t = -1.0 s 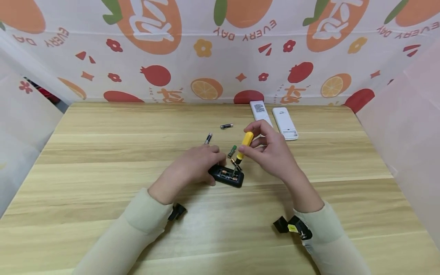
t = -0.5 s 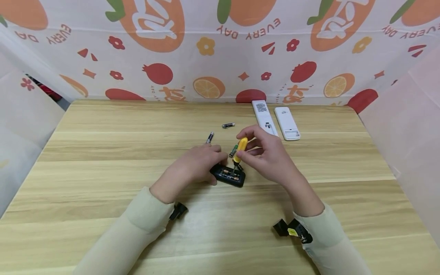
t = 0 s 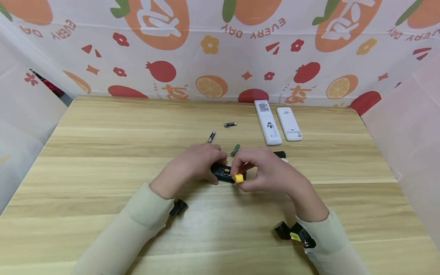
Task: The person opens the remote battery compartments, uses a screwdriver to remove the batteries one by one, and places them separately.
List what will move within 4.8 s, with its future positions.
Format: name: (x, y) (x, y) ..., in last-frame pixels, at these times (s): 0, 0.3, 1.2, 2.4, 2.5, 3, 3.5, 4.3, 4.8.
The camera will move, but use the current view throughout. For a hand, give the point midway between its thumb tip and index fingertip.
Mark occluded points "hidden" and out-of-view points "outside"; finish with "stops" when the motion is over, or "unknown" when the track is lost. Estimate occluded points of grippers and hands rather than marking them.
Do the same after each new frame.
yellow-handled screwdriver: (238, 177) (238, 187) (246, 178) (246, 173) (245, 171) (245, 163) (244, 163) (241, 179) (243, 185)
black and gold battery: (228, 170) (228, 169) (230, 165) (232, 162) stops
right hand: (224, 179) (227, 190) (231, 183) (235, 178) (234, 175) (232, 166) (231, 165) (227, 184) (229, 189)

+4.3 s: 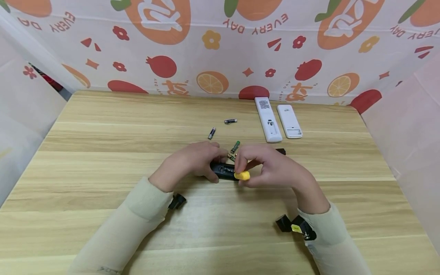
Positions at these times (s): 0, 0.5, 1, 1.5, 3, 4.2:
black remote control: (226, 171) (226, 171) (225, 170) (225, 169) (244, 144) (252, 126)
yellow-handled screwdriver: (241, 176) (243, 182) (243, 176) (244, 169) (311, 167) (315, 169)
black and gold battery: (229, 170) (229, 168) (229, 165) (226, 152) stops
left hand: (207, 174) (206, 174) (207, 173) (207, 173) (227, 143) (245, 125)
right hand: (228, 180) (229, 186) (231, 180) (235, 175) (297, 151) (298, 152)

